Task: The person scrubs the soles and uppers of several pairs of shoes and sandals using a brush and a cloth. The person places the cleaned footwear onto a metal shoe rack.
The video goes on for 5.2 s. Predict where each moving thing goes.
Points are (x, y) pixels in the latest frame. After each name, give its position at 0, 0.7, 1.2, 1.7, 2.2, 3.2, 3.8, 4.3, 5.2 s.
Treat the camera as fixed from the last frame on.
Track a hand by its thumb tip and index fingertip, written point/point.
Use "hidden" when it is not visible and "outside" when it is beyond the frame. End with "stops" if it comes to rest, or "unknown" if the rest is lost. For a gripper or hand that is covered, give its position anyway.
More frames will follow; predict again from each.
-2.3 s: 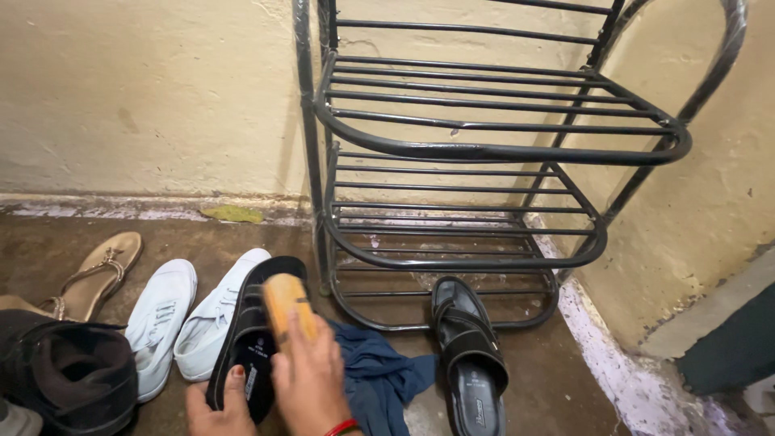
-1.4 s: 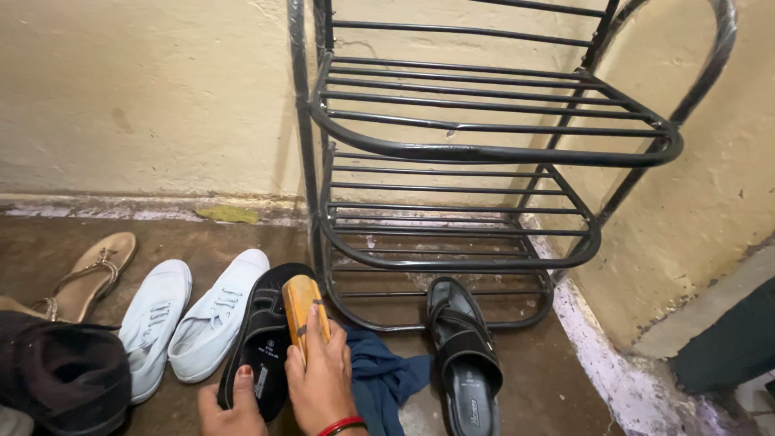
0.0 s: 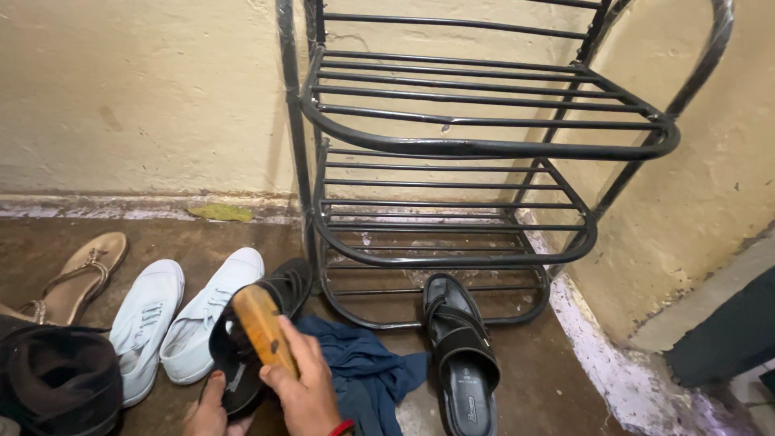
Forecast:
wooden shoe brush: (264, 332) (424, 346) (522, 372) (531, 390) (515, 380) stops
black slide sandal: (258, 339) (278, 344) (365, 337) (371, 342) (368, 336) (344, 276) (341, 276) (346, 274) (352, 256)
black slide sandal: (460, 354) (460, 354) (460, 354) (462, 354) (444, 343) (400, 275) (398, 274) (405, 269) (398, 256)
left hand: (219, 376)/(231, 377) (258, 387)/(260, 392) (348, 375)/(350, 383) (357, 380)/(360, 384) (354, 373)/(359, 379) (343, 311)/(345, 312) (346, 319)/(317, 305) (342, 337)/(330, 303) (129, 426)/(83, 403)
right hand: (265, 376)/(278, 321) (402, 362)/(426, 344) (511, 377)/(516, 383) (477, 377)/(508, 358) (464, 358)/(463, 355) (421, 290)/(427, 274) (400, 308)/(431, 280) (391, 322)/(405, 304) (108, 423)/(120, 408)

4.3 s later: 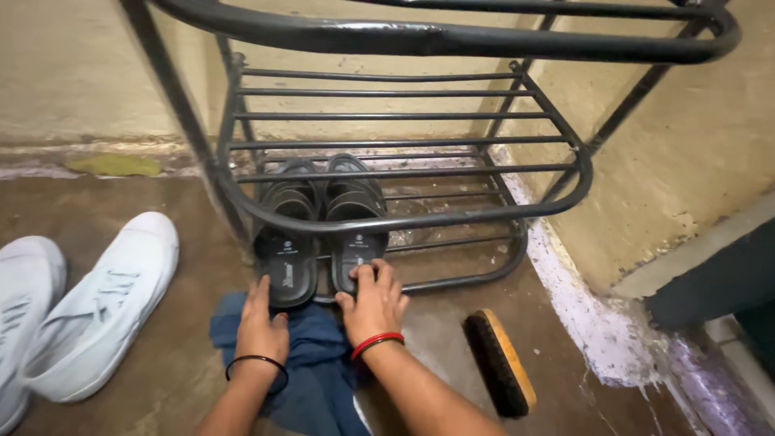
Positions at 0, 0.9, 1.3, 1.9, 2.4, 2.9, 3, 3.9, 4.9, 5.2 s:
black slide sandal: (288, 235) (300, 205) stops
dark flip-flop with green stripe: hidden hidden hidden hidden hidden outside outside (282, 324) (304, 333) (295, 327)
left hand: (282, 316)/(263, 277) outside unknown
right hand: (339, 297)/(355, 273) outside outside unknown

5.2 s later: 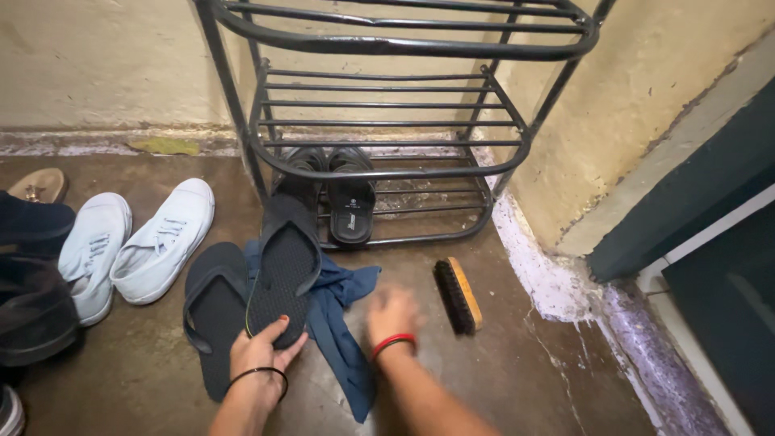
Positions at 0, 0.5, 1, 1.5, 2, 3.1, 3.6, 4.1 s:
wooden shoe brush: (458, 294) (436, 283) (317, 259) (259, 282) (257, 281) (250, 268) (254, 268) (237, 268)
dark flip-flop with green stripe: (286, 269) (285, 273) (260, 264) (236, 268) (234, 269) (232, 265) (229, 266) (225, 267)
left hand: (282, 319)/(276, 307) (282, 326)/(273, 317) (251, 309)/(236, 283) (184, 295)/(207, 284) (172, 300)/(202, 285) (167, 293)/(191, 286) (164, 288)/(197, 285) (206, 302)/(196, 294)
right hand: (375, 299)/(381, 292) (429, 290)/(452, 281) (307, 260)/(329, 249) (254, 312)/(252, 272) (248, 310)/(252, 272) (244, 299)/(251, 260) (245, 292)/(252, 257) (231, 292)/(240, 253)

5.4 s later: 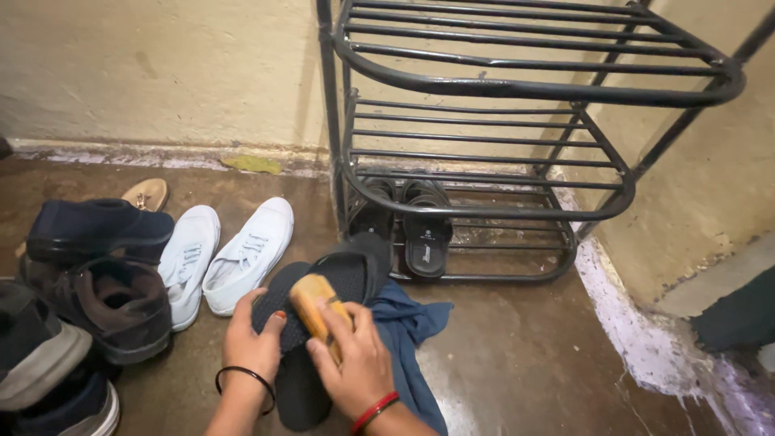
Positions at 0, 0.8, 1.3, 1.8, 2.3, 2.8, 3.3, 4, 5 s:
wooden shoe brush: (321, 311) (359, 271) (354, 296) (329, 300) (302, 304) (288, 309) (354, 277) (348, 316) (332, 294)
dark flip-flop with green stripe: (320, 293) (325, 289) (316, 304) (312, 305) (310, 298) (311, 299) (274, 316) (268, 330) (272, 356)
left hand: (281, 315)/(263, 291) (296, 304)/(273, 278) (264, 317)/(246, 300) (257, 316)/(235, 308) (254, 314)/(236, 307) (252, 315)/(233, 310) (212, 332)/(205, 333) (206, 355)/(193, 344) (225, 391)/(217, 377)
right hand: (318, 340)/(329, 300) (354, 274)/(370, 254) (338, 309)/(354, 284) (305, 325)/(327, 303) (279, 335)/(303, 307) (280, 348)/(291, 313) (367, 304)/(369, 272) (358, 354)/(353, 319) (340, 329)/(336, 297)

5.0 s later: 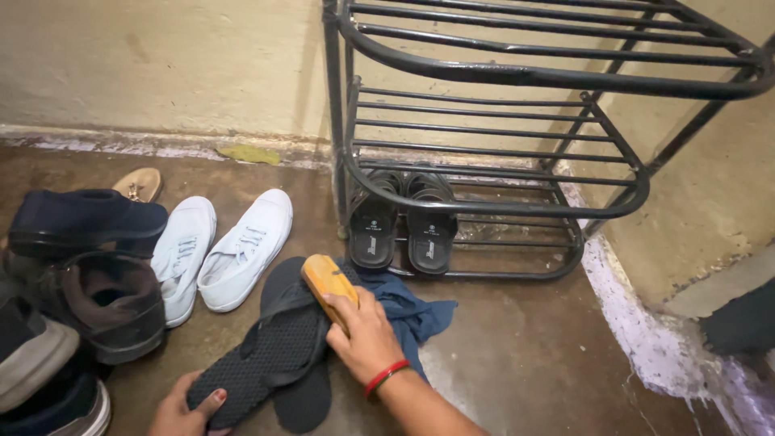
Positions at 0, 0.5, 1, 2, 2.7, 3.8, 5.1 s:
wooden shoe brush: (331, 291) (345, 290) (358, 289) (293, 307) (355, 305) (296, 300) (326, 302)
dark flip-flop with green stripe: (269, 352) (271, 358) (276, 345) (292, 323) (291, 325) (286, 320) (278, 309)
left hand: (220, 389)/(212, 374) (227, 389)/(215, 380) (230, 375)/(211, 360) (235, 348)/(217, 324) (235, 342)/(216, 322) (231, 335)/(210, 316) (279, 327)/(278, 313)
right hand: (340, 328)/(335, 294) (346, 323)/(341, 290) (350, 314)/(351, 283) (299, 353)/(298, 314) (342, 333)/(355, 300) (303, 346)/(303, 304) (330, 345)/(328, 308)

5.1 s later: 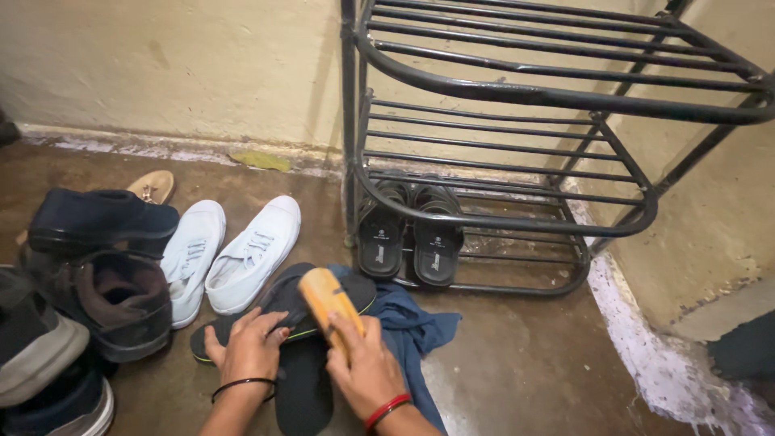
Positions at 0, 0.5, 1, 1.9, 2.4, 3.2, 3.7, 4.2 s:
wooden shoe brush: (332, 310) (337, 306) (333, 308) (316, 320) (362, 306) (240, 296) (287, 284) (352, 257)
dark flip-flop with green stripe: (283, 315) (282, 318) (281, 317) (282, 322) (292, 331) (286, 300) (303, 295) (291, 277)
left hand: (284, 333)/(284, 319) (282, 339)/(282, 322) (281, 338)/(281, 324) (279, 351)/(284, 334) (243, 361)/(220, 332) (233, 310)/(213, 284) (265, 306)/(253, 277) (251, 293)/(261, 264)
right hand: (335, 353)/(334, 316) (340, 346)/(340, 310) (339, 351)/(337, 314) (329, 363)/(327, 325) (356, 343)/(365, 310) (257, 337)/(267, 290) (297, 328)/(302, 287) (361, 290)/(371, 255)

